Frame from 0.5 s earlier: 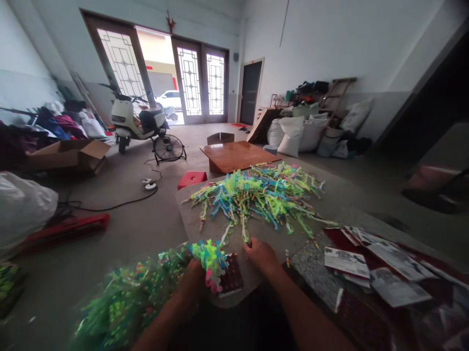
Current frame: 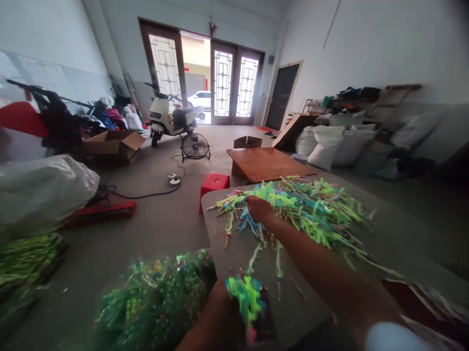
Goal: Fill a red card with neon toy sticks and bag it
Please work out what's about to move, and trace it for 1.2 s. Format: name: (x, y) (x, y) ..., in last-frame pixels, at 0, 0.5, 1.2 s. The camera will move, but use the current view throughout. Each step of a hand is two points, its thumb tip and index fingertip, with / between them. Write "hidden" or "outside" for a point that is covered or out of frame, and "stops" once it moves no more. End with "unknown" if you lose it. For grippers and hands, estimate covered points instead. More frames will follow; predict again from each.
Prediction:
right hand: (249, 204)/(246, 203) (225, 210)/(229, 207) (262, 242)/(255, 241)

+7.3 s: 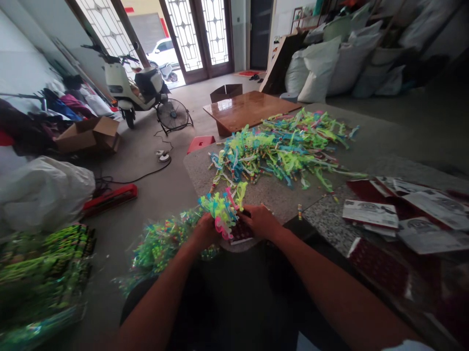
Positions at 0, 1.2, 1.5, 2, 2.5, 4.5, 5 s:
neon green toy stick: hidden (236, 188) (231, 190) (230, 193) (246, 191) (237, 204) (237, 202)
right hand: (238, 214)/(242, 218) (245, 191)/(247, 192) (236, 191)/(240, 190) (243, 194)/(245, 200) (237, 212)/(240, 216) (235, 220)/(236, 221) (234, 219)/(236, 221)

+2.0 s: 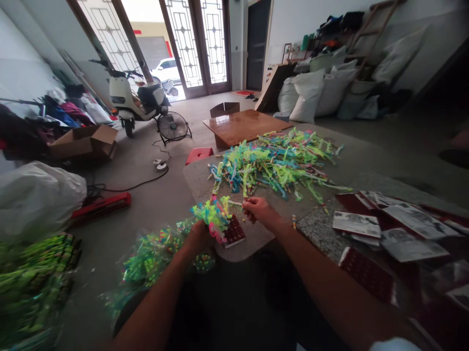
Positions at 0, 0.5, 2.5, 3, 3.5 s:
neon green toy stick: (230, 203) (245, 201) (236, 214) stops
right hand: (242, 203)/(244, 210) (236, 222)/(239, 225) (234, 229)/(235, 230) stops

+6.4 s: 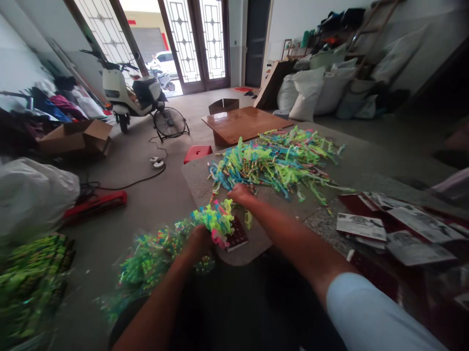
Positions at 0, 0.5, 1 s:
neon blue toy stick: hidden (264, 194) (256, 227)
right hand: (230, 196)/(232, 195) (247, 216)/(248, 223) (237, 235)/(235, 234)

